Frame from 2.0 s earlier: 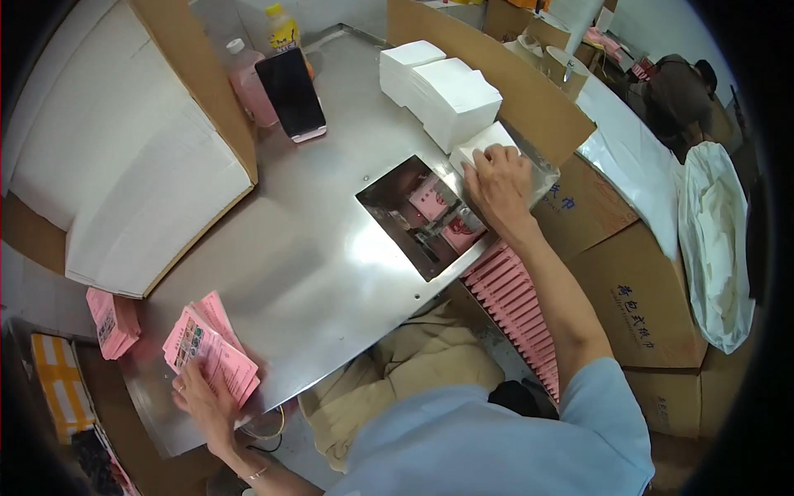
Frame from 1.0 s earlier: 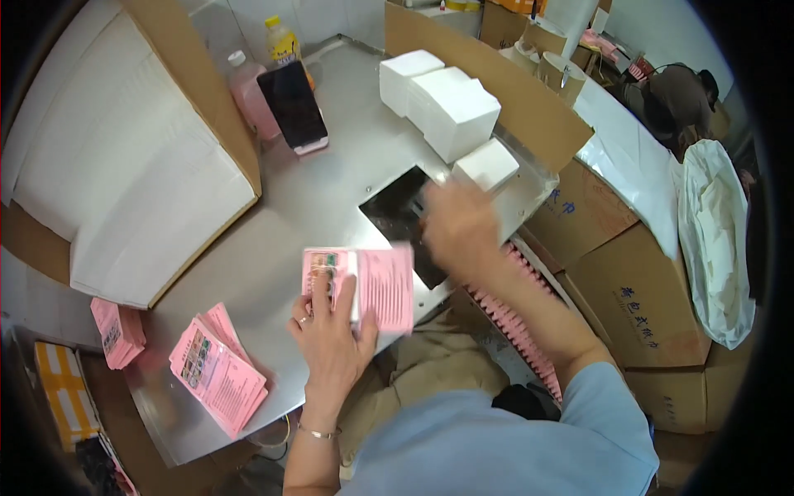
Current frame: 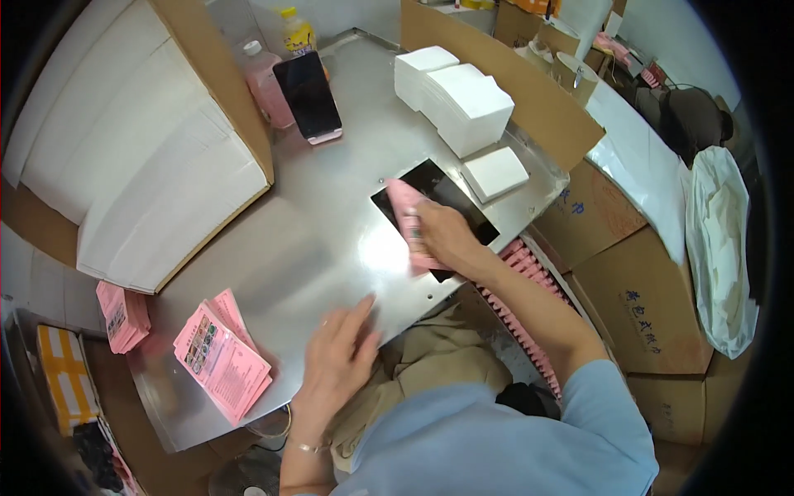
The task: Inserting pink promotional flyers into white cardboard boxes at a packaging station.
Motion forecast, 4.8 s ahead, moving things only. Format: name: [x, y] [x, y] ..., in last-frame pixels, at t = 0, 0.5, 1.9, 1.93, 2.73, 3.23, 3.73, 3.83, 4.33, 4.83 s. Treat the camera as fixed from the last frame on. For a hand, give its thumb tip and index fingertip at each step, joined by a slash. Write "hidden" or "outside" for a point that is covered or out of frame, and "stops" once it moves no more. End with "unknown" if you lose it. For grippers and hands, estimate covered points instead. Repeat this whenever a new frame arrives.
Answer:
pink printed sleeve: [413, 226] [458, 216] hidden hidden hidden hidden hidden hidden hidden hidden
pink printed sleeve: [223, 360] [220, 324] [366, 282] [370, 281] [360, 281] [389, 278] [364, 234] [407, 236] [460, 220] hidden
pink printed sleeve: hidden hidden [216, 333] [216, 333] [216, 333] [216, 333] [216, 333] [216, 333] [221, 325] [353, 278]
white tissue stack: [476, 114] [476, 114] [476, 114] [476, 114] [476, 114] [476, 114] [476, 114] [476, 114] [459, 137] [484, 157]
folded white tissues: hidden hidden [536, 85] [529, 67] hidden hidden hidden hidden hidden hidden
left hand: [377, 338]/[371, 300] [227, 348]/[217, 335] [383, 317]/[349, 291] [386, 316]/[352, 291] [373, 295]/[350, 278] [382, 306]/[372, 286] [370, 306]/[358, 260] [358, 326]/[355, 284] [226, 348]/[218, 337] [357, 307]/[354, 302]
right hand: [412, 230]/[414, 221] [481, 183]/[486, 178] [538, 106]/[539, 88] [523, 102]/[523, 86] [445, 117]/[449, 111] [474, 116]/[468, 104] [371, 257]/[368, 242] [406, 240]/[404, 230] [456, 146]/[466, 116] [483, 155]/[482, 146]

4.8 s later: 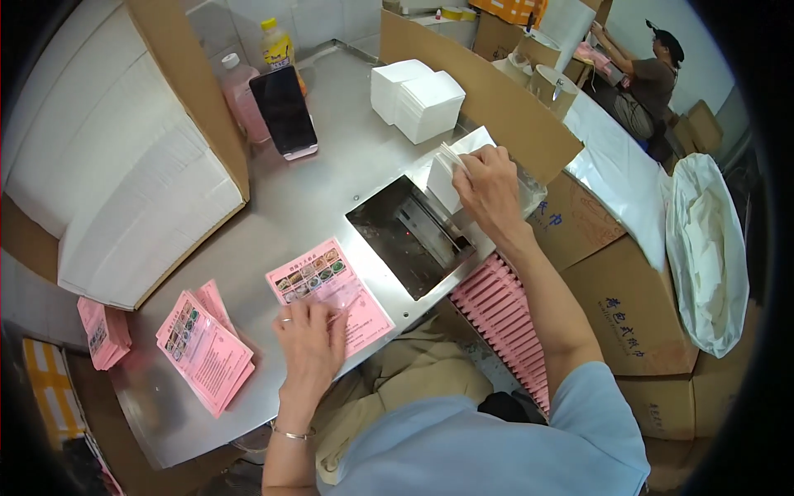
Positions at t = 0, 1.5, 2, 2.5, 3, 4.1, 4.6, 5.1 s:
pink printed sleeve: [330, 298] [360, 286] [425, 229] hidden hidden hidden hidden hidden
pink printed sleeve: [205, 351] [205, 351] [201, 349] [377, 290] [346, 296] [346, 286] [409, 215] [441, 242]
pink printed sleeve: hidden hidden hidden [206, 354] [206, 354] [206, 354] [203, 343] [368, 289]
folded white tissues: hidden hidden hidden [411, 202] [337, 281] hidden hidden hidden
left hand: [335, 323]/[332, 319] [363, 330]/[346, 277] [208, 373]/[198, 355] [375, 333]/[366, 287] [371, 325]/[342, 280] [360, 336]/[338, 286] [236, 369]/[230, 352] [362, 322]/[362, 299]
right hand: [460, 168]/[459, 160] [370, 322]/[357, 300] [440, 200]/[440, 186] [429, 237]/[422, 216] [407, 247]/[410, 227] [371, 340]/[359, 324] [422, 215]/[427, 203] [455, 204]/[450, 177]

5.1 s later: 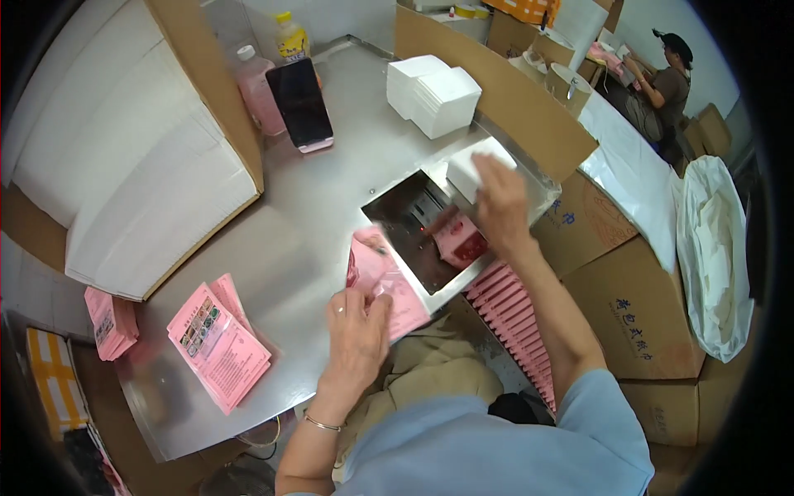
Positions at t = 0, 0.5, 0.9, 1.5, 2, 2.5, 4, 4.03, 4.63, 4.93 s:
pink printed sleeve: [385, 283] [322, 252] [341, 262] [345, 284] [369, 285] [411, 227] hidden hidden hidden hidden
pink printed sleeve: [218, 346] [218, 346] [218, 346] [218, 346] [218, 346] [218, 346] [369, 280] [369, 282] [386, 248] [430, 208]
folded white tissues: [478, 164] [411, 243] [351, 309] hidden hidden hidden hidden hidden hidden hidden
folded white tissues: hidden hidden hidden [473, 171] [374, 334] hidden hidden hidden hidden hidden
left hand: [376, 316]/[378, 293] [362, 312]/[315, 261] [360, 324]/[326, 270] [371, 299]/[332, 273] [373, 329]/[361, 285] [318, 355]/[320, 335] [381, 310]/[352, 287] [383, 311]/[353, 287] [368, 326]/[356, 276] [240, 351]/[232, 341]
right hand: [473, 201]/[469, 174] [339, 289]/[319, 264] [364, 317]/[344, 305] [468, 182]/[474, 172] [394, 330]/[380, 307] [430, 241]/[429, 239] [471, 187]/[474, 178] [473, 188]/[474, 176] [393, 248]/[391, 237] [446, 212]/[452, 206]

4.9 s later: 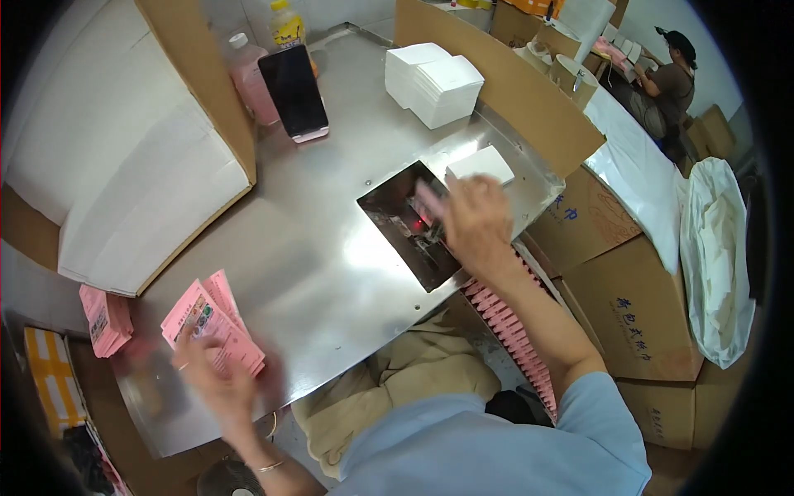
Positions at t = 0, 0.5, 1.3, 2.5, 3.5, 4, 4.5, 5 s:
pink printed sleeve: [429, 201] [461, 234] hidden hidden hidden hidden hidden hidden
pink printed sleeve: [211, 331] [349, 291] [355, 254] [375, 283] [372, 274] [346, 256] [406, 248] [460, 240]
pink printed sleeve: hidden [214, 340] [214, 340] [214, 340] [214, 340] [214, 340] [214, 340] [356, 300]
white tissue stack: [448, 91] [448, 91] [448, 91] [453, 98] [501, 164] stops
white tissue stack: [411, 69] [411, 69] [411, 69] [416, 79] [467, 128] stops
left hand: [233, 349]/[224, 338] [349, 306]/[339, 289] [383, 316]/[341, 261] [383, 302]/[358, 290] [377, 295]/[355, 282] [364, 331]/[362, 283] [218, 344]/[205, 328] [349, 313]/[336, 305]
right hand: [446, 205]/[452, 199] [467, 183]/[472, 176] [358, 298]/[344, 277] [413, 56]/[423, 61] [490, 166]/[492, 161] [354, 284]/[353, 266] [449, 191]/[459, 179] [471, 170]/[481, 162]

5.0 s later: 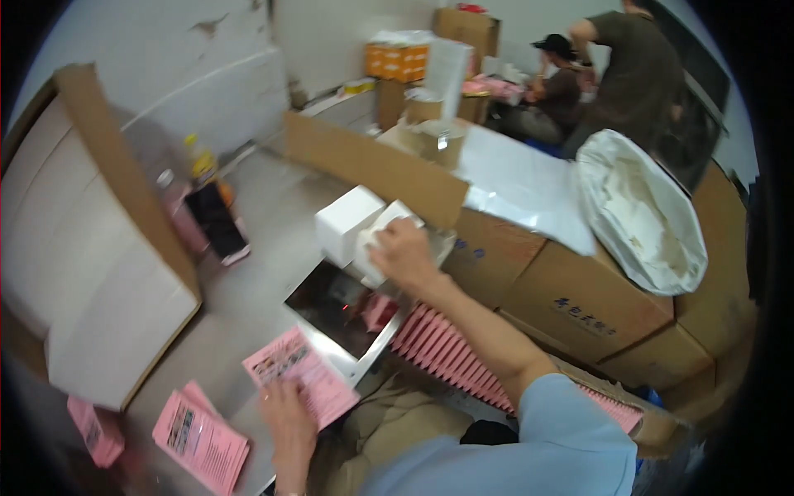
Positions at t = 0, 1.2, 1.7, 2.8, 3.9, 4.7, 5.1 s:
pink printed sleeve: [301, 378] [298, 374] [304, 367] [366, 302] hidden hidden hidden
pink printed sleeve: [200, 441] [200, 441] [200, 441] [203, 428] [297, 370] [293, 364] [309, 362]
folded white tissues: hidden hidden hidden hidden hidden [388, 236] [328, 400]
left hand: [305, 394]/[293, 389] [308, 389]/[278, 365] [318, 384]/[298, 368] [206, 445]/[188, 439] [316, 396]/[282, 366] [322, 386]/[287, 367] [319, 404]/[299, 370]
right hand: [371, 252]/[378, 243] [365, 265]/[375, 256] [386, 248]/[384, 234] [372, 260]/[379, 253] [334, 337]/[333, 327] [391, 250]/[390, 250] [345, 408]/[320, 402]

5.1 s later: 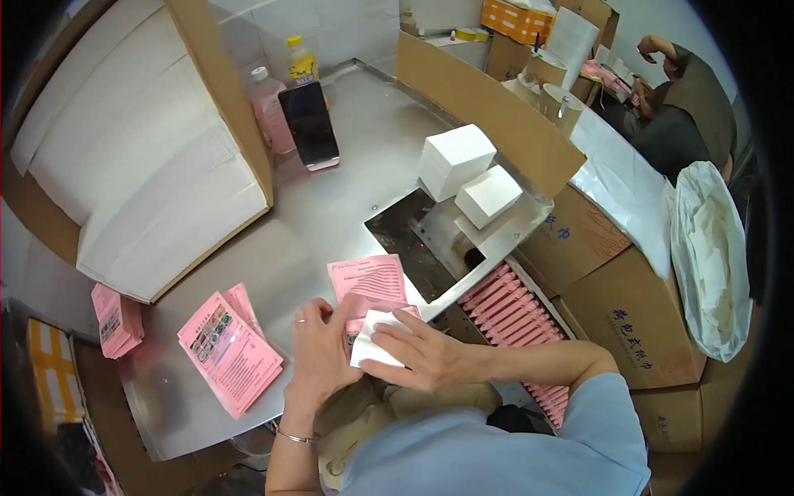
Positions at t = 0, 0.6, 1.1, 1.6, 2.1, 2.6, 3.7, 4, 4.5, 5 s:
pink printed sleeve: [371, 294] [423, 223] [454, 251] hidden hidden hidden hidden hidden hidden hidden
pink printed sleeve: [230, 352] [230, 352] [304, 304] [376, 291] [364, 285] [388, 306] [448, 241] [448, 241] hidden hidden
pink printed sleeve: hidden hidden [228, 353] [228, 353] [228, 353] [228, 353] [246, 326] [360, 306] [359, 277] [361, 286]
folded white tissues: hidden hidden [482, 184] [372, 343] hidden hidden hidden hidden hidden hidden
left hand: [365, 342]/[356, 299] [274, 361]/[266, 340] [293, 334]/[291, 312] [378, 351]/[355, 299] [377, 315]/[350, 288] [384, 332]/[364, 301] [244, 356]/[240, 346] [365, 324]/[363, 318] [387, 327]/[350, 281] [383, 326]/[341, 303]
right hand: [392, 353]/[369, 340] [440, 247]/[437, 229] [477, 200]/[479, 197] [390, 360]/[371, 347] [472, 210]/[481, 200] [476, 224]/[468, 198] [476, 204]/[478, 199] [485, 208]/[481, 189] [359, 316]/[350, 301] [478, 208]/[479, 206]

